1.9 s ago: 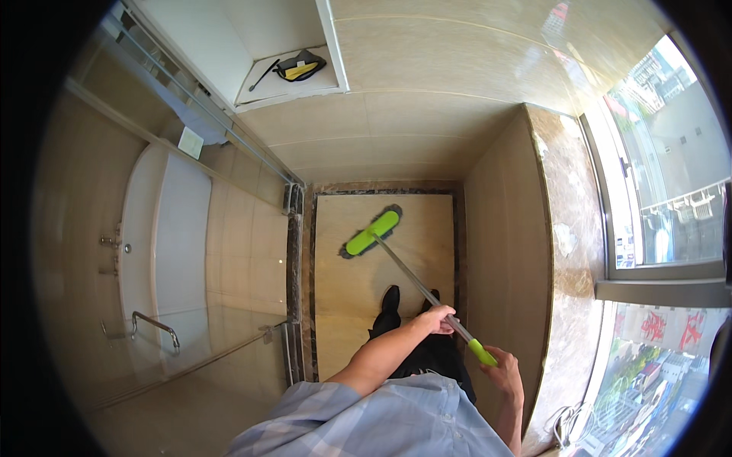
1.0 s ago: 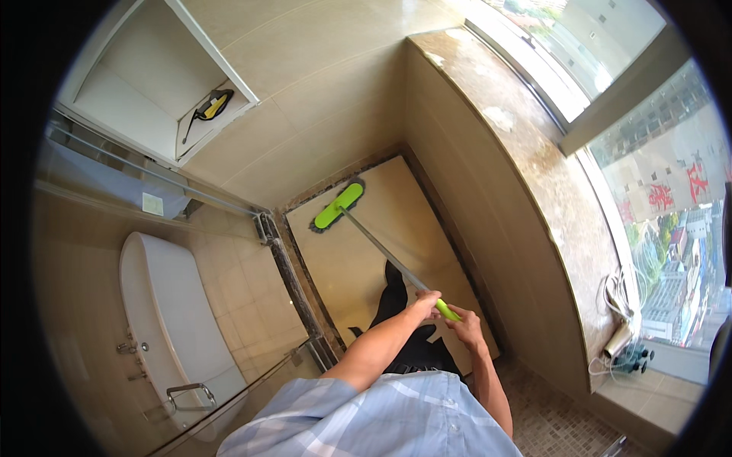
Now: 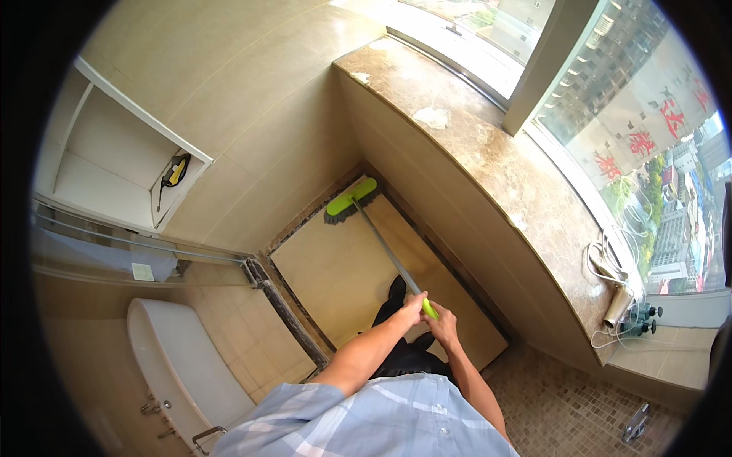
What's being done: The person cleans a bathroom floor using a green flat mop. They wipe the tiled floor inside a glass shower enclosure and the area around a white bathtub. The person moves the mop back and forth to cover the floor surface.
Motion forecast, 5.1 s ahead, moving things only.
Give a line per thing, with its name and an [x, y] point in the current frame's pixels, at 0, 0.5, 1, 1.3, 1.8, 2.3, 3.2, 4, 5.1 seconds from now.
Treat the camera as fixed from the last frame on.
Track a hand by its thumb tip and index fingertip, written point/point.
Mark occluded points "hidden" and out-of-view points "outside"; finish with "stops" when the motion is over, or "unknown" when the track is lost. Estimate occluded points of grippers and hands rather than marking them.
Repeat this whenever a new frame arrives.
green flat mop: [387, 248] [408, 263] [478, 353] [485, 361] [410, 285] [440, 343] [356, 303] [398, 360] [382, 379]
left hand: [426, 292]/[427, 296] [445, 304]/[440, 314] [500, 390]/[494, 398] [505, 392]/[502, 390] [439, 328]/[437, 326] [472, 370]/[467, 376] [404, 343]/[403, 344] [429, 369]/[428, 366] [419, 393]/[418, 399]
right hand: [428, 317]/[433, 302] [451, 337]/[456, 322] [515, 444]/[523, 432] [521, 450]/[528, 436] [445, 366]/[451, 348] [498, 425]/[502, 410] [400, 368]/[404, 353] [458, 442]/[463, 427] [446, 445]/[444, 431]

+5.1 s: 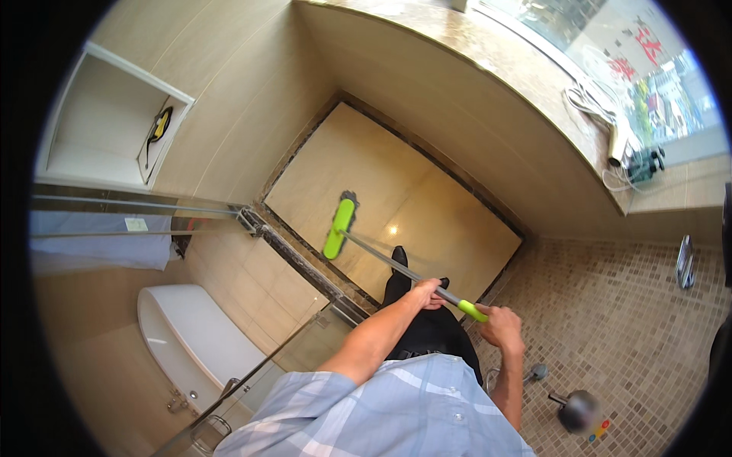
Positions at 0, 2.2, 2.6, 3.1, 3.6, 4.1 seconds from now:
green flat mop: [395, 264] [521, 337] [504, 285] [412, 166] [326, 137] [296, 187]
left hand: [440, 281]/[441, 290] [512, 361]/[512, 359] [510, 310]/[508, 309] [438, 189]/[438, 192] [365, 157]/[360, 159] [342, 182]/[343, 183]
right hand: [487, 322]/[480, 306] [508, 427]/[520, 419] [520, 384]/[534, 368] [463, 235]/[468, 214] [373, 174]/[372, 163] [367, 171]/[356, 168]

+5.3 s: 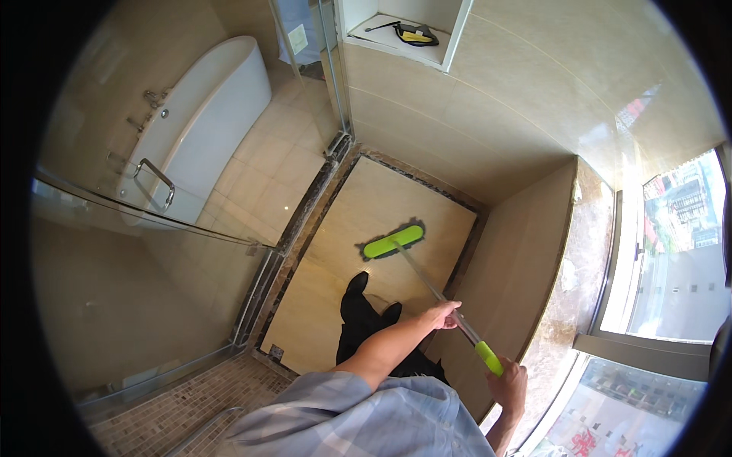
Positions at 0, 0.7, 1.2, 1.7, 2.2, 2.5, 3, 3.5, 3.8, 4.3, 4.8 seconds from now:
green flat mop: [432, 289] [405, 236] [371, 185] [403, 157] [486, 195] [505, 185] [430, 122] [466, 144] [482, 154] [474, 161] [511, 202]
left hand: [460, 304]/[458, 310] [434, 257]/[432, 258] [404, 206]/[405, 207] [440, 191]/[442, 192] [518, 246]/[519, 249] [512, 219]/[511, 221] [431, 161]/[429, 162] [462, 183]/[458, 182] [477, 193]/[473, 193] [471, 199]/[469, 199] [499, 238]/[496, 238]
right hand: [491, 373]/[496, 360] [464, 309]/[466, 290] [451, 209]/[446, 190] [467, 200]/[467, 188] [551, 256]/[551, 252] [544, 218]/[549, 223] [478, 137]/[480, 137] [485, 142]/[485, 145] [491, 149]/[492, 153] [522, 179]/[518, 183] [538, 228]/[533, 233]

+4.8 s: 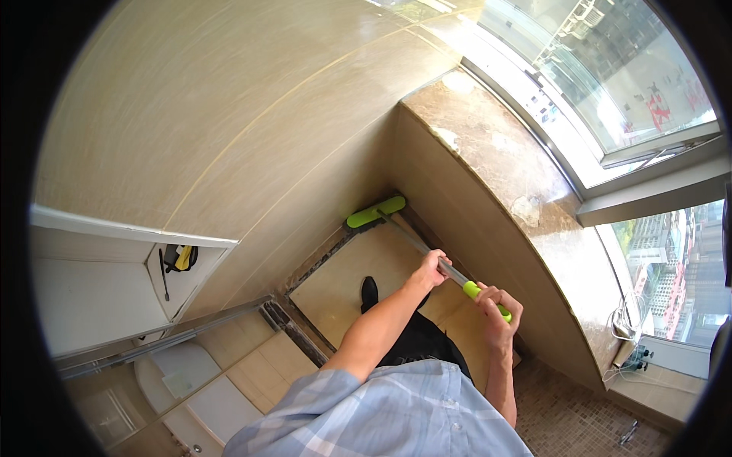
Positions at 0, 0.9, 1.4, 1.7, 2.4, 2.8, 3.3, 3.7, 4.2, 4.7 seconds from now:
green flat mop: [423, 249] [462, 275] [499, 322] [467, 291] [477, 339] [489, 350] [471, 328] [492, 363] [500, 386] [479, 370]
left hand: [443, 252]/[442, 255] [473, 300]/[472, 300] [493, 343]/[492, 342] [461, 304]/[460, 304] [457, 353]/[455, 355] [466, 358]/[464, 357] [449, 329]/[448, 328] [467, 362]/[466, 362] [475, 379]/[475, 378] [460, 351]/[458, 352]
right hand: [487, 303]/[488, 312] [535, 347]/[530, 353] [548, 394]/[536, 398] [518, 368]/[507, 374] [482, 418]/[469, 423] [486, 417]/[475, 420] [486, 403]/[475, 409] [490, 428]/[479, 431] [489, 441]/[480, 444] [484, 428]/[475, 430]

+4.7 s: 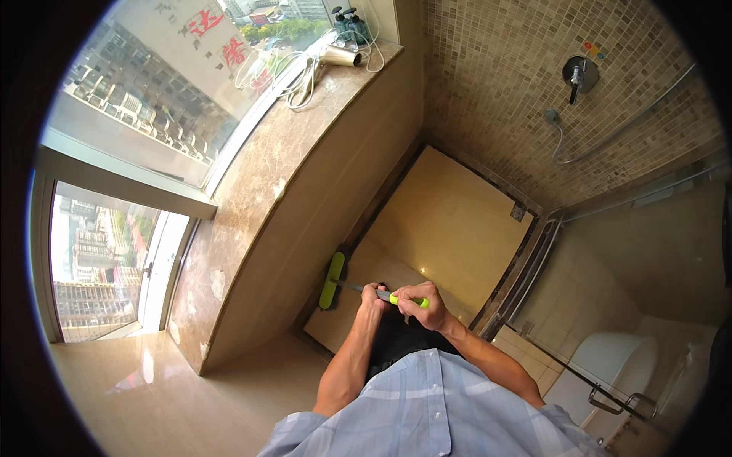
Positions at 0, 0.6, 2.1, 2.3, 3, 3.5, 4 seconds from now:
green flat mop: [364, 289] [413, 216] [438, 141] [452, 129] [481, 121] [501, 131] [539, 171]
left hand: [376, 282]/[376, 286] [427, 223]/[427, 224] [449, 159]/[450, 160] [462, 148]/[462, 150] [485, 142]/[485, 144] [515, 150]/[516, 155] [552, 210]/[552, 211]
right hand: [403, 301]/[408, 310] [474, 206]/[477, 221] [495, 107]/[500, 117] [507, 107]/[510, 117] [538, 123]/[540, 133] [575, 138]/[575, 145] [616, 213]/[614, 219]

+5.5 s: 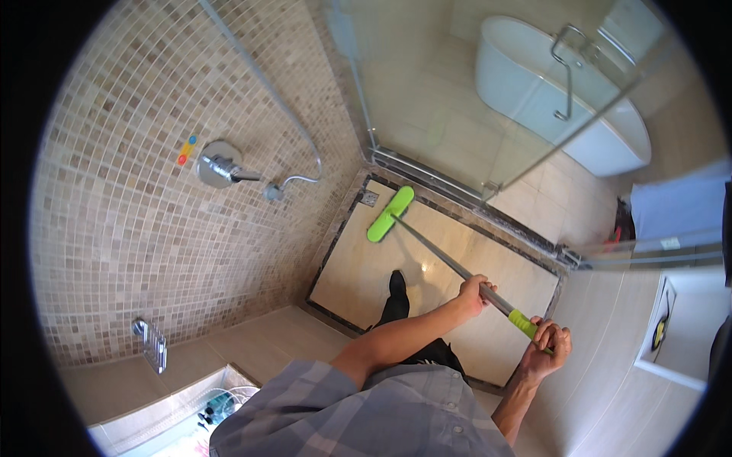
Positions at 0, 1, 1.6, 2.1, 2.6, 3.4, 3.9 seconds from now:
green flat mop: [451, 262] [484, 318] [545, 384] [561, 387] [608, 323] [617, 315] [598, 347]
left hand: [485, 278]/[482, 281] [469, 308]/[465, 307] [520, 374]/[515, 373] [552, 372]/[547, 376] [598, 308]/[595, 308] [591, 315]/[590, 310] [581, 338]/[578, 335]
right hand: [559, 330]/[550, 346] [528, 365]/[522, 375] [521, 411]/[523, 411] [589, 348]/[583, 357] [640, 280]/[636, 291] [648, 295]/[647, 299] [625, 307]/[625, 311]

